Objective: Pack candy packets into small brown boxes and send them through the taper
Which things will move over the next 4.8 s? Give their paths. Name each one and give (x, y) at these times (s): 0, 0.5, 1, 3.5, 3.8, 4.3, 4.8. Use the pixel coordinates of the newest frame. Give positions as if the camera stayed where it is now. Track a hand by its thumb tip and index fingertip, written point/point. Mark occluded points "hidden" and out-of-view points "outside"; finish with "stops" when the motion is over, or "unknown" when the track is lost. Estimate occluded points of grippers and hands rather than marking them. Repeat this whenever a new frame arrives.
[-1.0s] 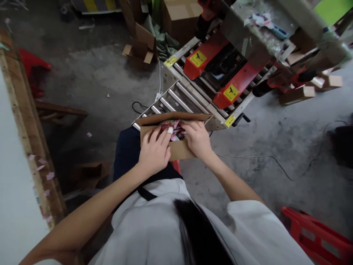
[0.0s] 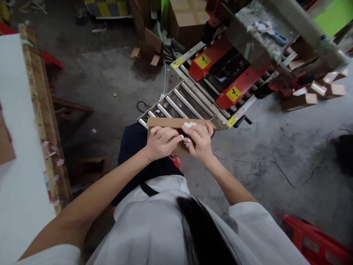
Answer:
small brown box of candy packets: (178, 134) (184, 121) (193, 110) hidden hidden hidden hidden
small brown box of candy packets: (6, 141) (6, 141) hidden (180, 136) (183, 134) (177, 134) (179, 130)
left hand: (178, 140)/(180, 136) (183, 138)/(181, 113) (173, 119)/(179, 118) (204, 164)/(213, 161) (148, 140)/(144, 135) (171, 141)/(170, 141) (162, 149)/(166, 133)
right hand: (184, 139)/(181, 129) (189, 127)/(190, 114) (169, 136)/(182, 112) (213, 130)/(211, 130) (222, 140)/(218, 135) (200, 173)/(184, 142) (188, 140)/(194, 135)

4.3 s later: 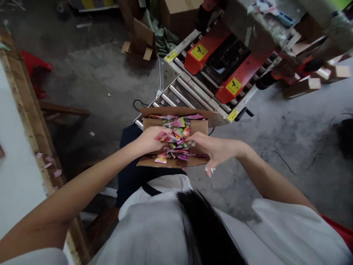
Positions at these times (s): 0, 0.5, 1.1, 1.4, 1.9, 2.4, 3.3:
small brown box of candy packets: (175, 138) (178, 132) (176, 131) (177, 128) (179, 134) (188, 135) (185, 123)
left hand: (170, 142)/(169, 141) (161, 151)/(164, 135) (169, 151)/(175, 134) (170, 151)/(176, 134) (172, 150)/(178, 130) (166, 152)/(177, 115) (186, 116)/(187, 97)
right hand: (202, 174)/(184, 142) (188, 140)/(194, 134) (179, 136)/(175, 131) (182, 131)/(179, 128) (182, 132)/(183, 112) (184, 136)/(180, 122) (196, 103)/(200, 87)

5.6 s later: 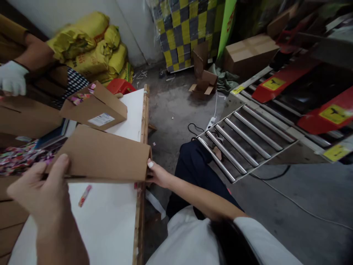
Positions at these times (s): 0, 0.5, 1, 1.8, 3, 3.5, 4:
small brown box of candy packets: (102, 156) (228, 158) (266, 155) (263, 154) (261, 148) (263, 156) (271, 145)

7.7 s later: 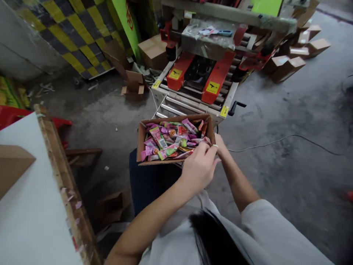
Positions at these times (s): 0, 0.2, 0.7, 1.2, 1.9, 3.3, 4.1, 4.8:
small brown box of candy packets: (175, 140) (176, 139) (174, 141) (176, 136) (176, 135) (177, 139) (179, 125) (183, 105)
left hand: (213, 158)/(212, 153) (150, 149)/(149, 148) (168, 146)/(164, 147) (180, 155)/(177, 141) (184, 156)/(182, 136) (183, 154)/(179, 136) (184, 143)/(169, 120) (178, 137)/(173, 115)
right hand: (200, 134)/(204, 137) (214, 135)/(215, 135) (199, 168)/(187, 146) (187, 144)/(191, 137) (181, 132)/(184, 134) (175, 142)/(175, 129) (181, 113)/(176, 103) (173, 134)/(172, 109)

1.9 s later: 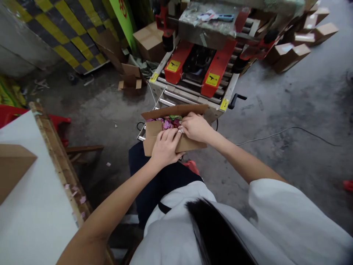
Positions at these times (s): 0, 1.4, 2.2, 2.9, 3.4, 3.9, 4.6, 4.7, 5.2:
small brown box of candy packets: (175, 130) (176, 134) (177, 120) (181, 99) (183, 75) hidden hidden hidden hidden
small brown box of candy packets: (14, 168) (14, 168) (14, 168) (14, 168) (14, 168) outside (111, 161) (157, 140) (183, 137)
left hand: (183, 150)/(181, 131) (182, 148)/(178, 131) (183, 138)/(167, 115) (177, 132)/(171, 109) (31, 181)/outside outside (157, 177)/(157, 186) (187, 157)/(186, 164) (174, 150)/(170, 148)
right hand: (180, 126)/(183, 129) (174, 137)/(173, 124) (179, 108)/(174, 97) (172, 129)/(170, 103) (173, 117)/(174, 102) (146, 157)/(141, 153) unknown

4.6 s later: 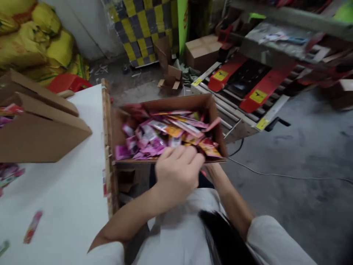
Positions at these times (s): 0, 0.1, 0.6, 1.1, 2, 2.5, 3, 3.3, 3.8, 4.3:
small brown box of candy packets: (168, 131) (199, 129) (211, 140) (209, 143) (213, 135) (214, 135) (215, 144) (219, 131) (215, 123) (227, 93)
left hand: (199, 157)/(196, 164) (226, 152)/(221, 159) (214, 143)/(214, 139) (204, 142)/(202, 139) (200, 142)/(199, 124) (199, 145)/(211, 130) (199, 152)/(202, 133) (210, 152)/(205, 123) (201, 151)/(199, 127) (140, 134)/(131, 124)

